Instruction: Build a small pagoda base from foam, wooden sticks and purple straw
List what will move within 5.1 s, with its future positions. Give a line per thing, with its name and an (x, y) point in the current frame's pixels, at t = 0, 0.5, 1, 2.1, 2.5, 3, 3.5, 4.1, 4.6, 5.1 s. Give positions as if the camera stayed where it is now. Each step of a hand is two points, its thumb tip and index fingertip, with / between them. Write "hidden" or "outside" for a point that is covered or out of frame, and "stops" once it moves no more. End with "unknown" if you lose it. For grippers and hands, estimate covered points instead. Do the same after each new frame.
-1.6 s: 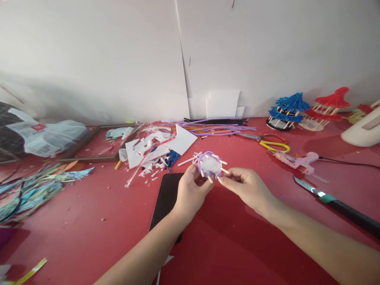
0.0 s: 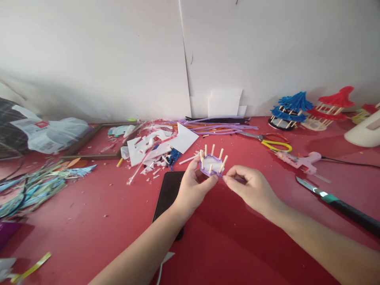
long purple straw: (227, 177) (224, 178) (224, 178) (261, 164) (261, 164) (260, 167) (238, 181) (259, 167) (260, 168) (238, 179)
right hand: (226, 179)/(229, 185) (228, 182)/(221, 178) (231, 180)/(223, 180) (226, 175)/(230, 187) (225, 175)/(232, 187) (228, 179)/(222, 178) (227, 178)/(223, 178) (228, 182)/(223, 181) (229, 185)/(223, 185) (230, 180)/(225, 177)

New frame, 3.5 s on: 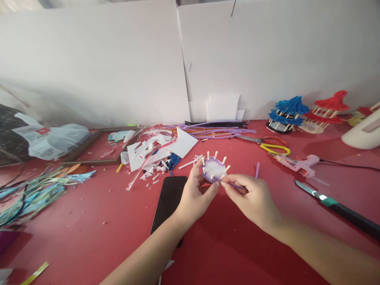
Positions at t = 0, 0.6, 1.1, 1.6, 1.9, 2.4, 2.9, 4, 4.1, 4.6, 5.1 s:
white foam pagoda base with wooden sticks: (214, 169) (217, 170) (216, 172) (216, 171) (218, 173) (218, 173) (218, 174) (221, 171) (220, 171) (218, 171) (204, 163)
long purple straw: (237, 186) (258, 171) (259, 172) (237, 184) (257, 168) (262, 167) (260, 166) (243, 186) (242, 185) (258, 173) (230, 173)
left hand: (219, 182)/(205, 158) (220, 182)/(204, 160) (219, 182)/(207, 166) (222, 182)/(208, 165) (222, 182)/(214, 168) (222, 182)/(214, 168) (223, 184)/(215, 169) (226, 188)/(217, 167) (225, 186)/(216, 167) (224, 184)/(223, 181) (209, 173)/(207, 172)
right hand: (226, 183)/(222, 183) (228, 187)/(223, 186) (228, 190)/(223, 190) (230, 185)/(225, 181) (231, 187)/(224, 185) (231, 187)/(223, 184) (232, 187)/(224, 187) (232, 183)/(229, 183) (231, 183)/(228, 183) (228, 186)/(224, 185) (232, 177)/(229, 177)

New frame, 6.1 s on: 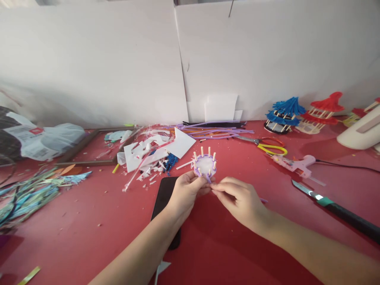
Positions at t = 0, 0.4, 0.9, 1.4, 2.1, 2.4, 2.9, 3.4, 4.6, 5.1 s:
white foam pagoda base with wooden sticks: (205, 165) (207, 167) (210, 169) (210, 168) (212, 168) (212, 169) (213, 170) (213, 171) (217, 177) (212, 173)
long purple straw: (215, 187) (216, 181) (241, 226) (242, 220) (242, 221) (242, 224) (244, 227) (250, 220) (261, 221) (263, 227)
left hand: (210, 175)/(209, 177) (214, 181)/(208, 175) (216, 184)/(210, 179) (217, 181)/(212, 178) (219, 180)/(215, 179) (218, 180)/(214, 179) (216, 178)/(215, 178) (215, 179)/(212, 179) (221, 187)/(219, 181) (218, 182)/(215, 177)
right hand: (219, 191)/(211, 190) (217, 186)/(213, 183) (219, 182)/(217, 185) (220, 181)/(219, 180) (223, 183)/(217, 183) (223, 185)/(216, 183) (222, 186)/(216, 186) (224, 183)/(224, 185) (227, 184)/(222, 184) (225, 181)/(222, 179)

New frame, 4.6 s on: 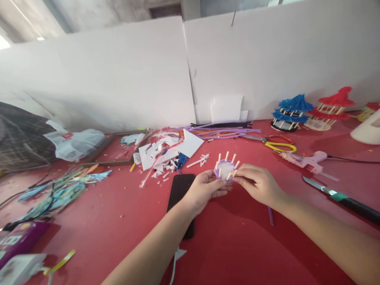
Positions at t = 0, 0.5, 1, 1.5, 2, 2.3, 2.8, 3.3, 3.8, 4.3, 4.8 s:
white foam pagoda base with wooden sticks: (225, 171) (220, 168) (215, 162) (216, 161) (216, 161) (220, 165) (222, 166) (223, 167) (223, 168) (224, 167) (226, 167)
long purple straw: (270, 211) (272, 218) (241, 187) (266, 205) (257, 207) (256, 209) (262, 211) (262, 213) (261, 215) (263, 217) (258, 221)
pink hot glue gun: (306, 162) (306, 162) (306, 162) (306, 162) (298, 168) (301, 173) (269, 190) (267, 192) (268, 190) (272, 187) (276, 185)
left hand: (230, 180)/(227, 175) (226, 176)/(224, 172) (221, 171)/(218, 170) (221, 171)/(218, 169) (219, 171)/(217, 172) (223, 173)/(221, 172) (225, 176)/(224, 174) (226, 176)/(225, 174) (226, 177)/(224, 174) (227, 176)/(225, 174) (229, 177)/(224, 177)
right hand: (235, 178)/(231, 178) (234, 175)/(230, 174) (232, 181)/(231, 184) (307, 143)/(297, 139) (314, 165)/(298, 159) (288, 169)/(284, 159) (270, 189)/(263, 184) (270, 188)/(266, 187) (273, 186)/(273, 189) (276, 184)/(279, 190) (277, 180)/(284, 189)

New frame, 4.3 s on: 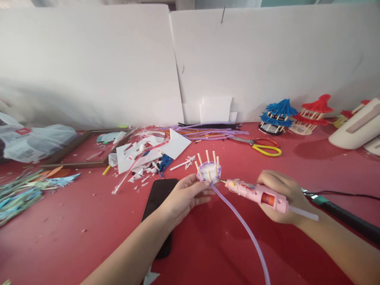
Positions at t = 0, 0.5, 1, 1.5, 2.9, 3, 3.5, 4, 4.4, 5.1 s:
white foam pagoda base with wooden sticks: (210, 173) (212, 172) (212, 174) (209, 172) (221, 184) (221, 184) (222, 190) (224, 198) (222, 186) (218, 186)
long purple straw: (248, 230) (243, 234) (244, 234) (247, 230) (254, 188) (254, 188) (280, 230) (281, 237) (268, 236) (260, 243)
pink hot glue gun: (259, 195) (263, 192) (264, 188) (266, 171) (272, 172) stops
left hand: (213, 183)/(211, 180) (214, 184)/(209, 184) (214, 185)/(211, 182) (211, 183)/(210, 180) (221, 196)/(217, 178) (221, 197)/(218, 179) (217, 202)/(222, 187) (214, 205)/(224, 198) (219, 210)/(223, 181) (223, 205)/(217, 177)
right hand: (262, 191)/(266, 197) (264, 187)/(271, 196) (266, 184)/(276, 195) (286, 171)/(270, 163) (239, 187)/(242, 192) (239, 187)/(241, 191) (238, 193)/(238, 188) (238, 208)/(227, 183) (233, 199)/(227, 183) (226, 199)/(226, 186)

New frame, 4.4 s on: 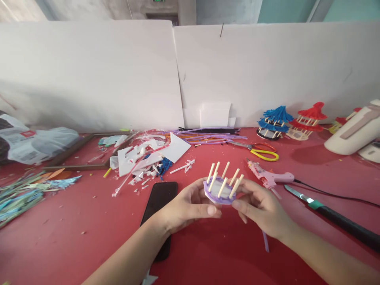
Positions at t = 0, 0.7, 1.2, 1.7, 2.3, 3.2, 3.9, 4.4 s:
white foam pagoda base with wooden sticks: (220, 189) (216, 190) (218, 189) (217, 189) (217, 188) (211, 184) (204, 176) (203, 175)
long purple straw: (265, 239) (257, 246) (258, 245) (258, 243) (262, 244) (240, 238) (220, 226) (229, 226)
pink hot glue gun: (268, 177) (268, 177) (268, 177) (268, 177) (268, 177) (268, 177) (262, 177) (267, 204)
left hand: (218, 213)/(221, 185) (221, 208)/(216, 180) (223, 209)/(217, 181) (224, 206)/(217, 178) (223, 203)/(216, 180) (219, 197)/(209, 175) (208, 189)/(207, 175) (207, 185)/(205, 172)
right hand: (231, 202)/(226, 187) (225, 203)/(225, 190) (227, 202)/(227, 189) (227, 204)/(226, 189) (228, 202)/(230, 184) (225, 213)/(222, 212) (283, 181)/(266, 173) (261, 200)/(252, 194)

